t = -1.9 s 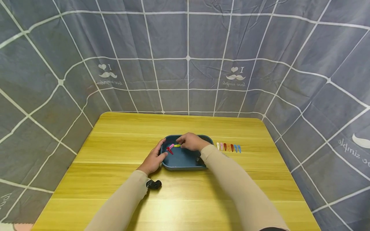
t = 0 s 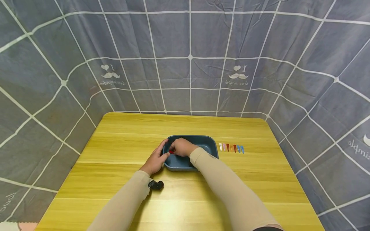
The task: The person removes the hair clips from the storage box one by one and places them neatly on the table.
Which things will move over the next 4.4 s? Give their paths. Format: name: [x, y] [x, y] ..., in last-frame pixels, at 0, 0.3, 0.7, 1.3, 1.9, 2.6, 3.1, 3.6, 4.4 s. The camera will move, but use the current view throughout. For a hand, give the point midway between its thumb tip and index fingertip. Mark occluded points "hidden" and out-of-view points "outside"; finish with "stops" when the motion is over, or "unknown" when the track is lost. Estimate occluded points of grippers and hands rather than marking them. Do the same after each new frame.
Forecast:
red hair clip: [172, 152] [172, 152] [172, 152] [173, 152] [176, 150] [183, 139] [196, 131] [210, 130] [240, 134]
right hand: [169, 153] [170, 152] [170, 153] [171, 153] [173, 152] [180, 141] [194, 132] [208, 131] [239, 135]

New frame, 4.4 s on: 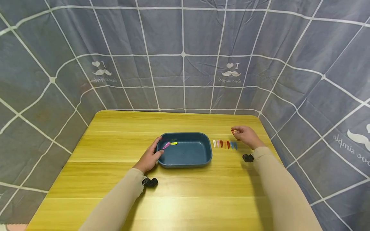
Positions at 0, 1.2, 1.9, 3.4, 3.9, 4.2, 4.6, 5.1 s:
red hair clip: [233, 131] [239, 144] stops
right hand: [231, 132] [237, 144] stops

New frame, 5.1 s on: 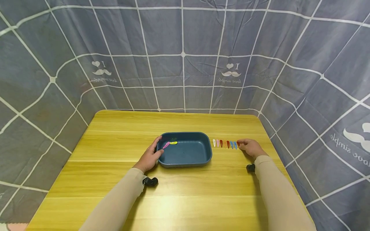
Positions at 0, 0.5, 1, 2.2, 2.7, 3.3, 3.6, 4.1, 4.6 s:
right hand: [237, 144] [238, 140] [220, 126] [171, 142] [167, 144] [163, 149] stops

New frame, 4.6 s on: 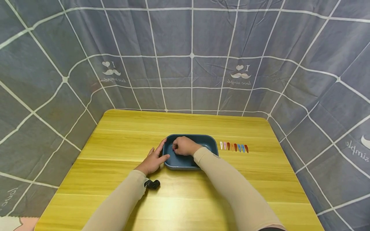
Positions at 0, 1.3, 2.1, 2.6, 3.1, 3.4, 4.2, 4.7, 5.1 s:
pink-purple hair clip: hidden hidden [193, 134] [211, 130] [228, 130] [238, 131] [253, 139] [252, 145] [251, 147]
right hand: [172, 151] [174, 145] [189, 134] [208, 130] [225, 130] [235, 131] [250, 138] [250, 144] [248, 146]

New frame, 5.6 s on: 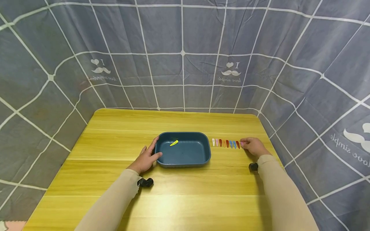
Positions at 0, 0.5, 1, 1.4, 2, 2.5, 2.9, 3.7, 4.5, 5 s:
right hand: [240, 144] [240, 143] [240, 143] [241, 143] [240, 143] [241, 142] [238, 133] [195, 126] [175, 133] [170, 137]

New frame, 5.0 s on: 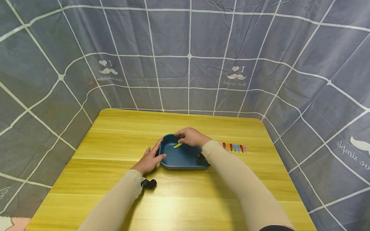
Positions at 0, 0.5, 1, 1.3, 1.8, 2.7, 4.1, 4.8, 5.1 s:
right hand: [174, 139] [172, 144] [172, 148] [172, 148] [175, 146] [176, 147] [175, 145] [178, 142] [179, 140]

